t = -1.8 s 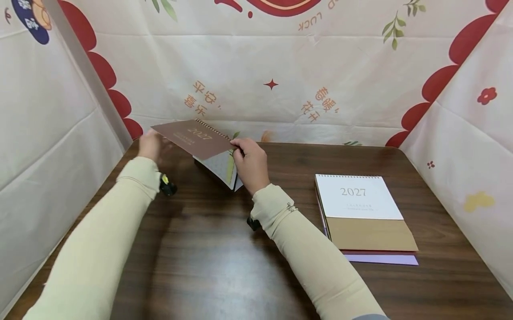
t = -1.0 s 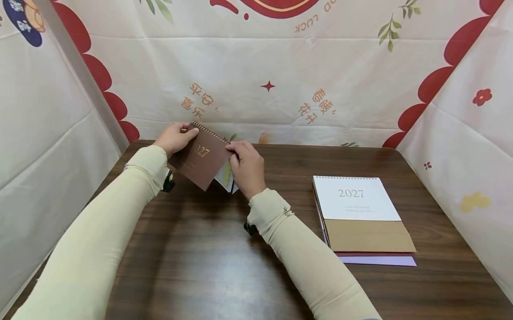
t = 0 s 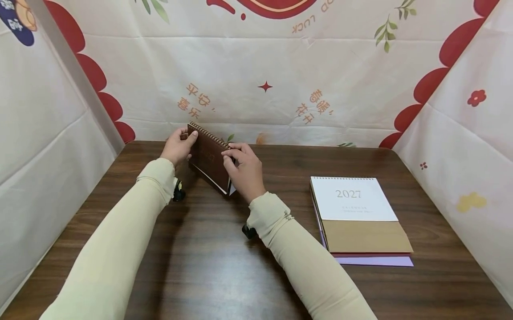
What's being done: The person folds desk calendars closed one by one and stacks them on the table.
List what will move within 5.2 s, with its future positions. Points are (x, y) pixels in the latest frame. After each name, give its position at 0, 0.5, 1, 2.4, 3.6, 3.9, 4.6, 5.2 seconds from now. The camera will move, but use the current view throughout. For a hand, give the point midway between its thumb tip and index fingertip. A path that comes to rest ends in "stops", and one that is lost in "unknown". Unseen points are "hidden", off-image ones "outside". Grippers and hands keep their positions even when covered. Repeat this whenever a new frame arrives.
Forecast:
brown 2027 desk calendar: (210, 159) (211, 160) (211, 160) (242, 171) (260, 194) (260, 191) (258, 187) (278, 173)
left hand: (202, 130) (201, 130) (201, 130) (215, 155) (234, 178) (235, 175) (231, 171) (233, 165)
right hand: (231, 154) (236, 149) (235, 150) (289, 147) (308, 168) (309, 167) (302, 176) (322, 166)

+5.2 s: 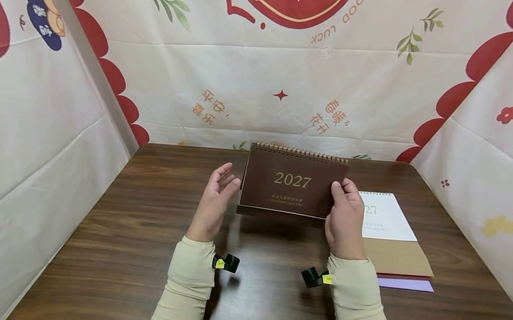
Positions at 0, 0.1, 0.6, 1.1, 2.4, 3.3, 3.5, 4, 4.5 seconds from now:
brown 2027 desk calendar: (292, 183) (294, 184) (289, 187) (288, 187) (269, 179) (278, 188) (276, 188) (274, 193) (275, 198)
left hand: (246, 173) (252, 172) (264, 177) (265, 182) (248, 175) (257, 178) (256, 177) (253, 178) (250, 182)
right hand: (339, 178) (341, 177) (339, 177) (341, 175) (313, 181) (314, 184) (313, 184) (311, 186) (314, 188)

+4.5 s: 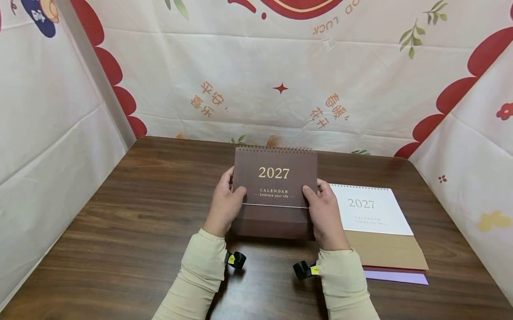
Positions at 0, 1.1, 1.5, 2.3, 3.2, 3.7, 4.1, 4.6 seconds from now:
brown 2027 desk calendar: (274, 192) (270, 207) stops
left hand: (250, 177) (245, 193) (248, 196) (264, 198) (277, 207) stops
right hand: (313, 183) (310, 202) (311, 203) (301, 200) (286, 203) (285, 205) unknown

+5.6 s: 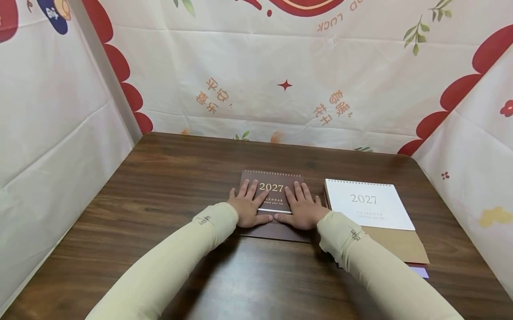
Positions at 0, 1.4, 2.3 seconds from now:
left hand: (279, 203) (248, 184) unknown
right hand: (288, 200) (314, 187) unknown

